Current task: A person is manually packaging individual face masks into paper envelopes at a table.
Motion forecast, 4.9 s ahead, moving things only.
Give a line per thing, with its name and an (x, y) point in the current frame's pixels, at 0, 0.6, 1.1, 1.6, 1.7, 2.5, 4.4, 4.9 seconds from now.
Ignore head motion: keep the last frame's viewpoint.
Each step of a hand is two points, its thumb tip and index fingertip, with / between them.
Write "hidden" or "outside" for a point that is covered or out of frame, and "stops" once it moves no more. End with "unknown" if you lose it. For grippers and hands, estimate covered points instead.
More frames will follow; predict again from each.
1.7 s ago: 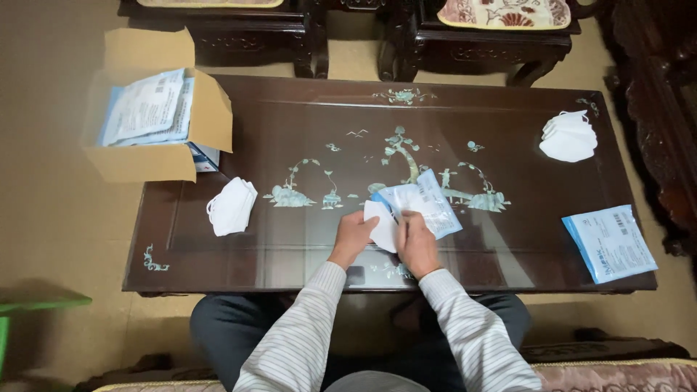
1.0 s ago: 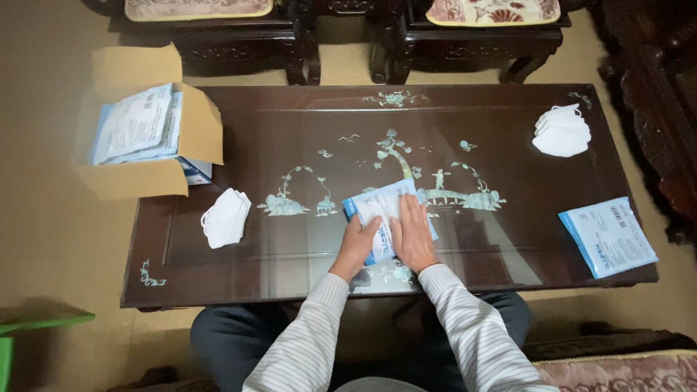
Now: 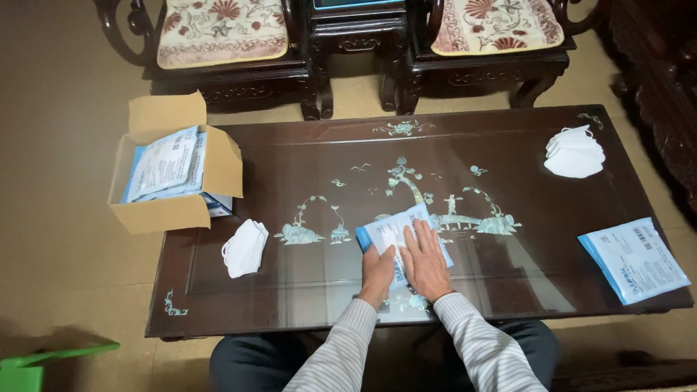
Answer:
blue and white mask pouch: (404, 243) (405, 246) (480, 233) (478, 233) (478, 233) (482, 233) (486, 239) (486, 239)
white folded face mask: hidden hidden hidden (245, 243) (246, 242) (284, 224) hidden (363, 243)
left hand: (397, 244)/(387, 241) (362, 241)/(353, 238) (349, 243)/(345, 238) (243, 253)/(226, 247) (245, 257)/(225, 253) (273, 242)/(270, 240) unknown
right hand: (401, 251)/(404, 227) (394, 250)/(402, 227) (468, 232)/(480, 216) (470, 234)/(479, 222) (470, 234)/(479, 220) (469, 231)/(481, 217) unknown

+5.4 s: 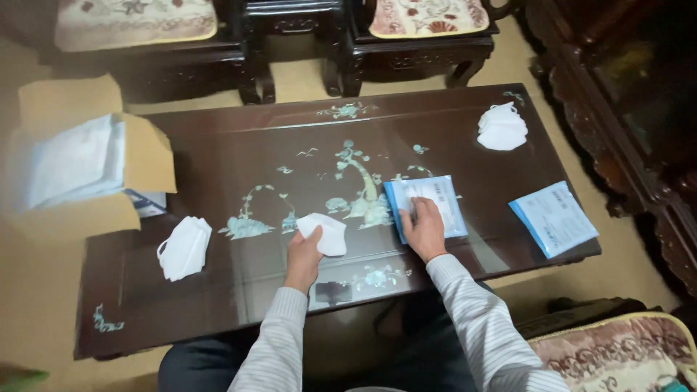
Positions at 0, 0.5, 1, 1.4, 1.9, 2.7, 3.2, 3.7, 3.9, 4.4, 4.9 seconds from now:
blue and white mask pouch: (426, 208) (424, 207) (381, 214) (352, 228) (352, 227) (353, 222) (354, 223) (354, 228) (363, 222) (428, 204) (425, 204)
white folded face mask: (323, 233) (322, 234) (347, 238) (323, 237) (333, 226) hidden hidden hidden hidden hidden hidden
left hand: (324, 221)/(313, 220) (320, 223)/(314, 222) (344, 232)/(343, 234) (320, 231)/(321, 232) (351, 220)/(333, 221) (346, 227)/(342, 228) (347, 222)/(339, 227) (331, 231)/(318, 227) (303, 236)/(295, 230) (305, 234)/(302, 229) (184, 256)/(157, 252)
right hand: (401, 211)/(412, 199) (398, 214)/(406, 211) (370, 227)/(375, 227) (338, 240)/(346, 238) (353, 233)/(359, 208) (352, 232)/(355, 208) (349, 235)/(351, 211) (345, 238)/(350, 213) (353, 234)/(359, 210) (420, 213)/(426, 194) (417, 212)/(423, 196)

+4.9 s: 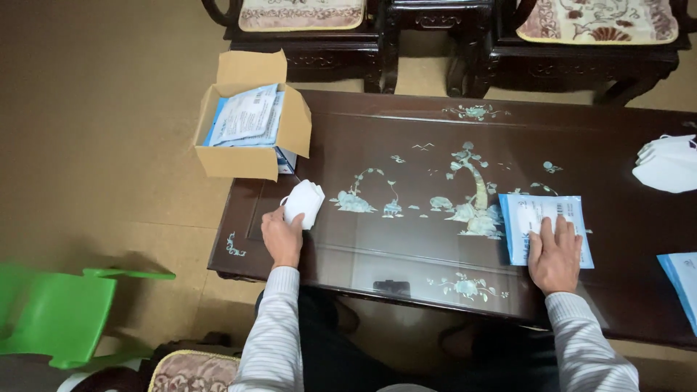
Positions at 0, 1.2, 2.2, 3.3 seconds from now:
white folded face mask: (303, 204) (433, 218) (427, 215) (426, 228)
left hand: (302, 215)/(283, 206) (422, 221)/(422, 220) stops
right hand: (534, 236)/(545, 221) (530, 235)/(562, 219) (430, 223)/(433, 227) (476, 218)/(482, 212)

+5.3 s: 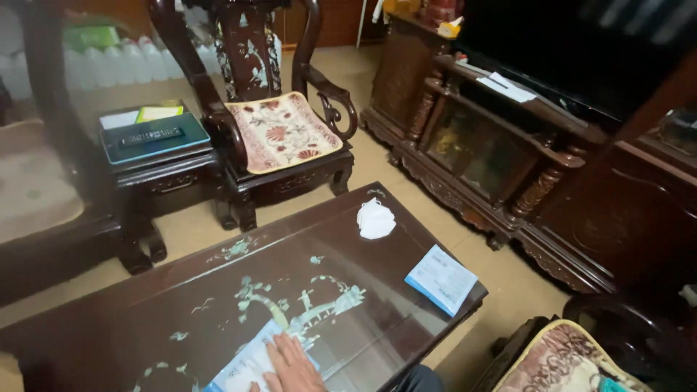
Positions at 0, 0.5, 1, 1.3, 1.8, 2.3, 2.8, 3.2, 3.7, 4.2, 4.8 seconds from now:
blue and white mask pouch: (259, 368) (266, 364) (266, 374) (263, 376) (262, 383) (336, 316) (337, 315) (336, 315) (337, 314) (331, 318) (331, 318)
white folded face mask: hidden hidden hidden hidden hidden hidden outside outside outside (226, 390) (225, 380)
right hand: (264, 375)/(269, 344) (264, 383)/(269, 348) (264, 386)/(266, 356) (263, 389)/(260, 361) outside/(254, 362) (328, 326)/(326, 308) (328, 323)/(328, 307) (327, 323)/(328, 306) (326, 322)/(330, 302) (285, 336)/(292, 319) (233, 389)/(237, 390)

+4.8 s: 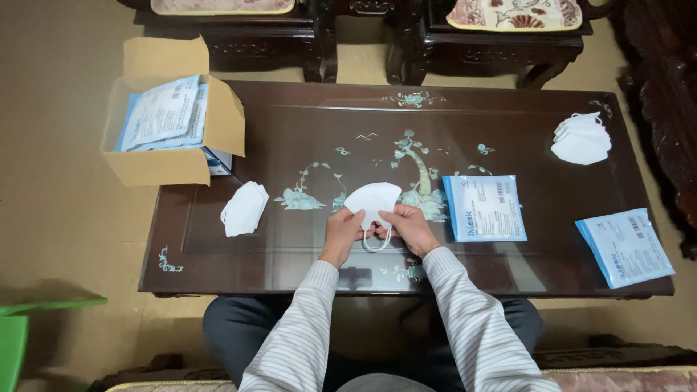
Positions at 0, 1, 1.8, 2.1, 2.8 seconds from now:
blue and white mask pouch: (485, 208) (485, 208) (486, 206) (461, 207) (398, 214)
white folded face mask: (372, 201) (369, 216) (371, 216) (377, 222) (368, 221)
left hand: (366, 210)/(365, 211) (351, 201)/(363, 203) (366, 209)/(364, 207) (374, 212)/(372, 210) (357, 213)/(362, 217)
right hand: (377, 211)/(377, 214) (382, 213)/(387, 204) (452, 211)/(465, 202) (446, 213)/(448, 213) (385, 220)/(393, 212)

